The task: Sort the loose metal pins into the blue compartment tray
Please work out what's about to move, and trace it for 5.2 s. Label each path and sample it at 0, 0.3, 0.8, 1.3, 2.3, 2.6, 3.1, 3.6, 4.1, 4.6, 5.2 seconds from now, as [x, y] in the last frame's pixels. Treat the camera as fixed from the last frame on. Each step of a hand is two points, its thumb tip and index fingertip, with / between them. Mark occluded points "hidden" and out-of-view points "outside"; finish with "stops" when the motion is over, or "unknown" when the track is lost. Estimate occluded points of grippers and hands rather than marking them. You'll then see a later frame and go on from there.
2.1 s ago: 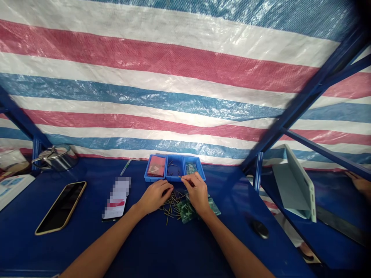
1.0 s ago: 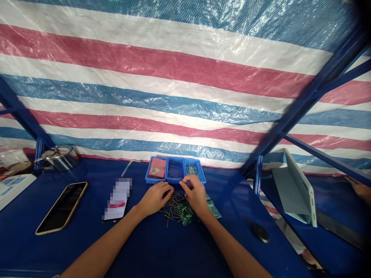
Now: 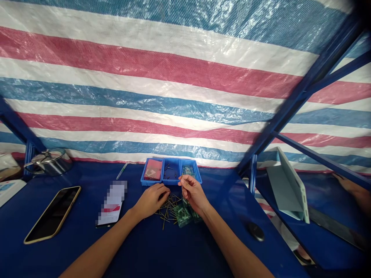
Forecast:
thin metal pin: hidden hidden hidden hidden [174, 193] [176, 186] [175, 183] [176, 182] stops
right hand: [182, 179]/[181, 179] [178, 182]/[183, 184] [181, 179]/[178, 182] [180, 179]/[179, 180] [176, 194]/[177, 195] [177, 187]/[177, 189] [179, 182]/[175, 184] [178, 181]/[178, 184] [178, 181]/[175, 184] [178, 182]/[179, 183] [180, 180]/[177, 179]

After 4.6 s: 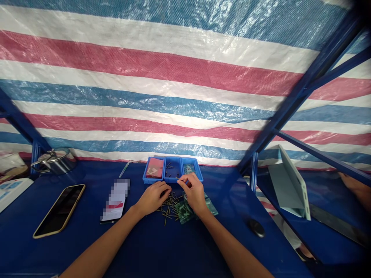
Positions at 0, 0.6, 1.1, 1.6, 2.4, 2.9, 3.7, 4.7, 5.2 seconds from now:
right hand: [180, 179]/[180, 181] [182, 177]/[178, 177] [180, 179]/[180, 179] [181, 178]/[179, 179] [180, 181]/[180, 182] [181, 177]/[182, 183] [181, 178]/[181, 180] [176, 193]/[175, 194] [175, 193]/[175, 194]

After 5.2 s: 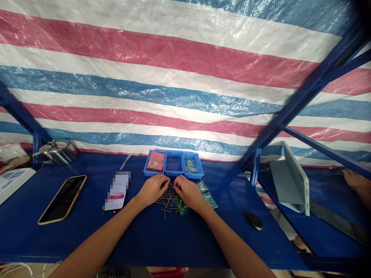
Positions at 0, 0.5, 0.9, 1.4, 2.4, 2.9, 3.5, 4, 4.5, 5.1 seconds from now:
thin metal pin: [173, 186] [174, 182] [176, 175] [181, 172] [183, 172] [179, 171] hidden hidden hidden hidden
thin metal pin: hidden hidden hidden hidden hidden hidden hidden [177, 187] [182, 175] [181, 168]
right hand: [176, 186]/[176, 187] [178, 183]/[178, 185] [181, 174]/[177, 176] [182, 173]/[184, 175] [184, 170]/[184, 179] [182, 172]/[180, 172] [181, 183]/[181, 184] [181, 186]/[182, 186] [183, 176]/[182, 177] [188, 171]/[183, 170]

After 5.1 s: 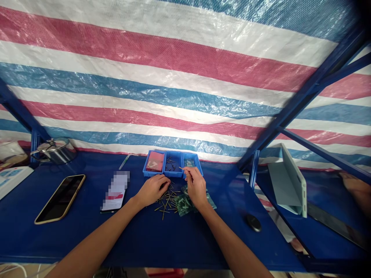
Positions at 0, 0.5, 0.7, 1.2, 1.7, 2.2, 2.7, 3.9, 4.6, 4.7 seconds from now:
right hand: [188, 172]/[183, 170] [185, 173]/[181, 175] [185, 173]/[181, 173] [185, 171]/[182, 172] [183, 173]/[181, 175] [180, 173]/[180, 178] [181, 171]/[182, 180] [178, 184]/[179, 185] stops

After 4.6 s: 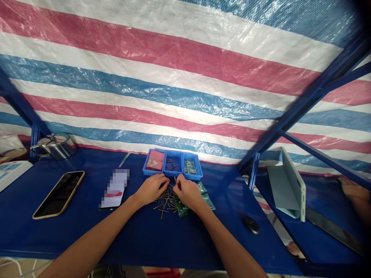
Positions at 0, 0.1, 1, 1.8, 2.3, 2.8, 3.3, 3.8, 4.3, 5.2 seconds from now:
thin metal pin: [175, 180] [177, 178] [179, 171] [179, 171] [179, 172] [177, 172] [180, 172] [177, 175] hidden hidden
right hand: [178, 185]/[179, 185] [179, 183]/[179, 184] [184, 173]/[179, 172] [184, 172]/[180, 173] [181, 173]/[179, 174] [180, 174]/[178, 175] [182, 171]/[181, 178] [177, 177]/[177, 176] [174, 185]/[174, 188] [177, 182]/[174, 185]

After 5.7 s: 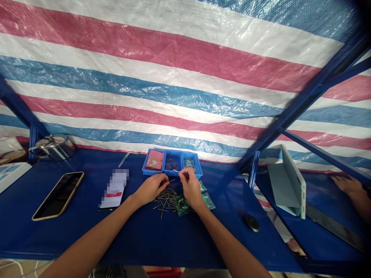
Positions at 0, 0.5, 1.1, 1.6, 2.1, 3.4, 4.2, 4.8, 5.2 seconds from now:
thin metal pin: [177, 172] [181, 171] [177, 173] [178, 170] [176, 174] [177, 171] [180, 170] [180, 170] [170, 180]
right hand: [182, 173]/[181, 174] [185, 171]/[181, 172] [180, 174]/[181, 177] [179, 173]/[178, 173] [178, 176]/[181, 180] [177, 174]/[177, 175] [178, 173]/[179, 176] [181, 170]/[180, 178] [173, 180]/[174, 182]

